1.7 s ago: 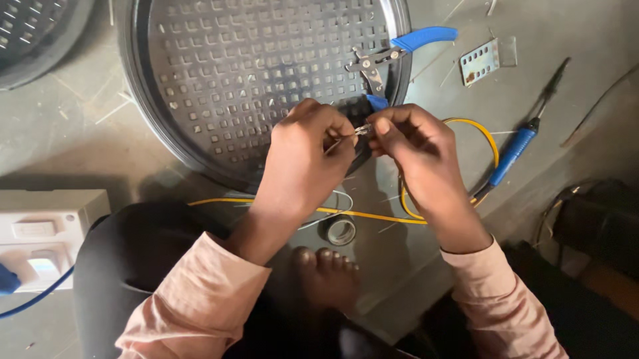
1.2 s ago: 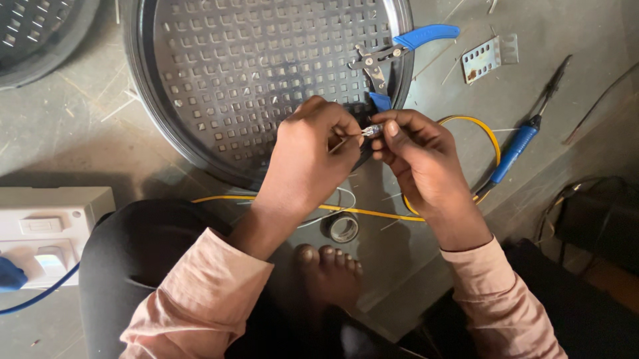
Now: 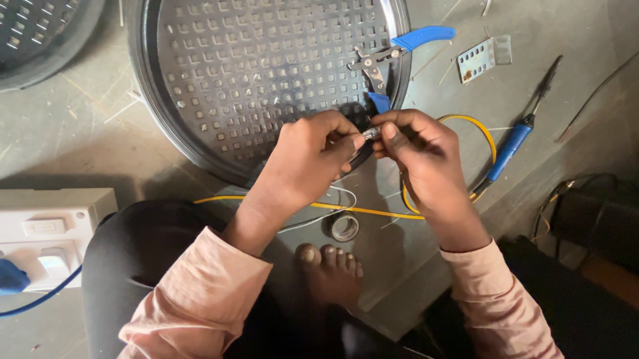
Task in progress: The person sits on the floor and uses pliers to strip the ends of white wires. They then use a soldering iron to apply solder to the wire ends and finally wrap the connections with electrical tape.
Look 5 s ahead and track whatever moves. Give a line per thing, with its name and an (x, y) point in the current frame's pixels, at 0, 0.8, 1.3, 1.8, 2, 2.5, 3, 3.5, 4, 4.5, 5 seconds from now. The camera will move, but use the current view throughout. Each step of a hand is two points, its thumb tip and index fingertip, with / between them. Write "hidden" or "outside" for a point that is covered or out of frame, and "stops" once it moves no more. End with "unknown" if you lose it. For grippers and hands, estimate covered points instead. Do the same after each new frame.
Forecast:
thin white wire with metal connector: (345, 191) (326, 176) stops
blue soldering iron with yellow cord: (518, 137) (518, 137) (534, 139) outside outside outside (623, 16) (621, 53) (608, 85) (598, 88) (586, 92)
left hand: (356, 141)/(352, 140) (334, 134)/(335, 138) (340, 132)/(338, 137) (341, 129)/(339, 134) (340, 131)/(336, 136) stops
right hand: (386, 128)/(377, 122) (451, 125)/(444, 118) (511, 166)/(539, 158) outside outside outside outside outside outside/(638, 98) outside/(638, 100) outside/(626, 100)

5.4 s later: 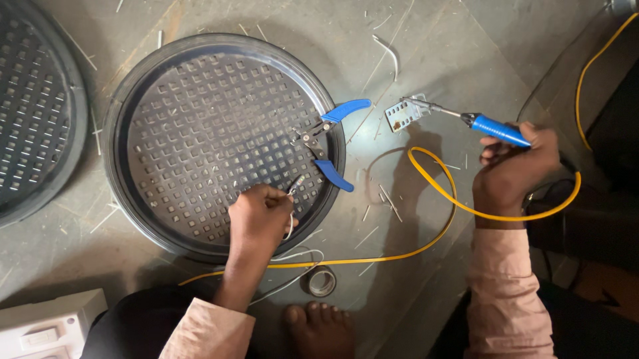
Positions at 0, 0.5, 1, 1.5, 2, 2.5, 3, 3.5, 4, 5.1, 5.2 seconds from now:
blue soldering iron with yellow cord: (485, 125) (485, 128) (386, 237) (370, 236) (362, 235) (344, 246) (345, 252) (369, 249) (388, 236) (406, 225) (422, 216)
right hand: (536, 126)/(515, 130) (536, 129)/(513, 135) (426, 253)/(419, 239) (398, 256)/(397, 238) (386, 251)/(386, 234) (360, 263)/(362, 243) (363, 277)/(363, 254) (389, 278)/(392, 253) (413, 263)/(416, 246) (434, 259)/(438, 236) (445, 251)/(452, 224)

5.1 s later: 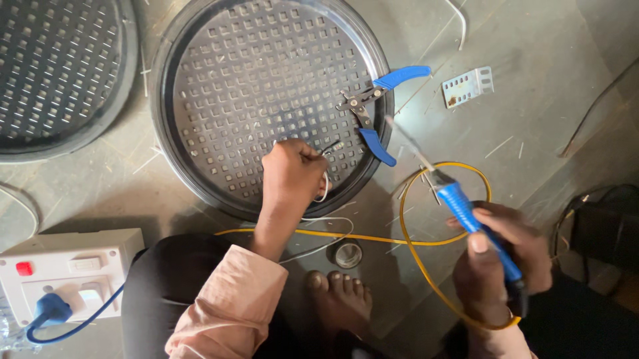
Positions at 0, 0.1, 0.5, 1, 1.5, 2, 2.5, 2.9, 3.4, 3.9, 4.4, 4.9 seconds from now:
thin white wire with metal connector: (323, 197) (323, 199) (322, 188) (316, 188) (319, 184) (319, 180) (318, 178) (311, 182) (302, 197) (303, 194) (313, 198) (288, 193)
blue soldering iron with yellow cord: (455, 200) (475, 193) (551, 100) (579, 69) stops
roll of black electrical tape: (347, 254) (347, 254) (347, 254) (347, 254) (347, 254) (347, 254) (347, 254) (347, 254) (364, 277) outside hidden hidden
left hand: (322, 160)/(320, 164) (322, 160)/(319, 164) (320, 152)/(318, 154) (323, 148)/(319, 152) (325, 144)/(322, 145) (326, 142)/(324, 147) (326, 137)/(319, 140) (335, 148)/(323, 136) (305, 121)/(298, 115) (323, 121)/(316, 115) (335, 133)/(333, 125) (319, 115)/(302, 101)
right hand: (481, 240)/(486, 217) (495, 234)/(504, 207) (509, 127)/(529, 114) (592, 113)/(618, 93) (551, 148)/(560, 145) (545, 145)/(549, 146) (536, 143)/(539, 145) (528, 147)/(540, 146) (351, 270)/(367, 253) outside (318, 291)/(317, 279) (320, 288)/(323, 280)

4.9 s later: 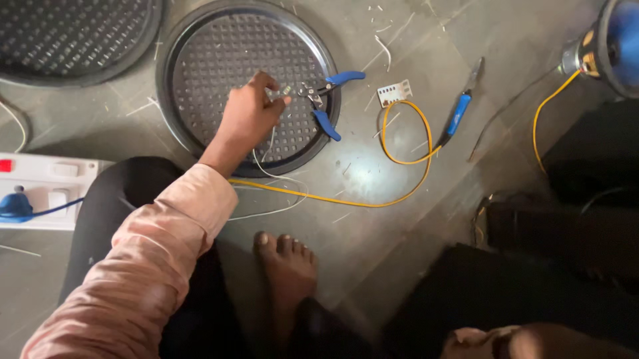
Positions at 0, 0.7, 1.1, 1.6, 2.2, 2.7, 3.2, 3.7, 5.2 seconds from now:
thin white wire with metal connector: (258, 163) (270, 175) (274, 171) (275, 178) stops
roll of black electrical tape: hidden (556, 304) (414, 235) (369, 203) (270, 211) (272, 210) (272, 208) (273, 207) (271, 203)
left hand: (287, 110)/(277, 102) (300, 101)/(302, 78) (304, 105)/(318, 103) (253, 134)/(254, 129) (254, 212)/(258, 201) (259, 211)/(262, 200) (262, 202)/(260, 200) (265, 204)/(268, 208) (264, 209)/(259, 181)
right hand: (275, 270)/(279, 263) (358, 272)/(354, 259) (452, 276)/(432, 255) (405, 220)/(369, 196) (283, 219)/(273, 214) (279, 218)/(276, 215) (278, 218)/(275, 213) (278, 216)/(277, 209) (279, 212)/(288, 214)

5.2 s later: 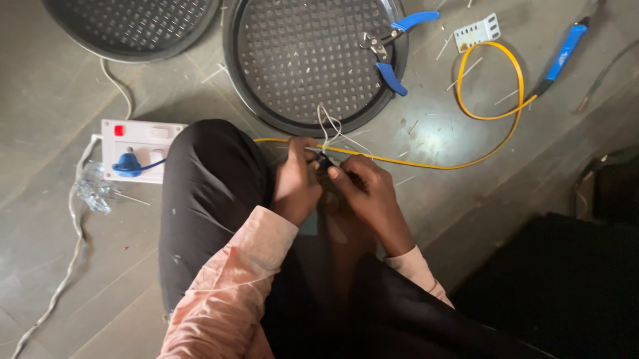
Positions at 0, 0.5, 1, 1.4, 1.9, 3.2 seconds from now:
roll of black electrical tape: (326, 163) (330, 163) (334, 163) (339, 165) (337, 163) (329, 169)
left hand: (318, 169)/(312, 140) (323, 172)/(316, 148) (325, 163)/(326, 155) (328, 164)/(326, 157) (332, 165)/(329, 158) (323, 169)/(328, 158)

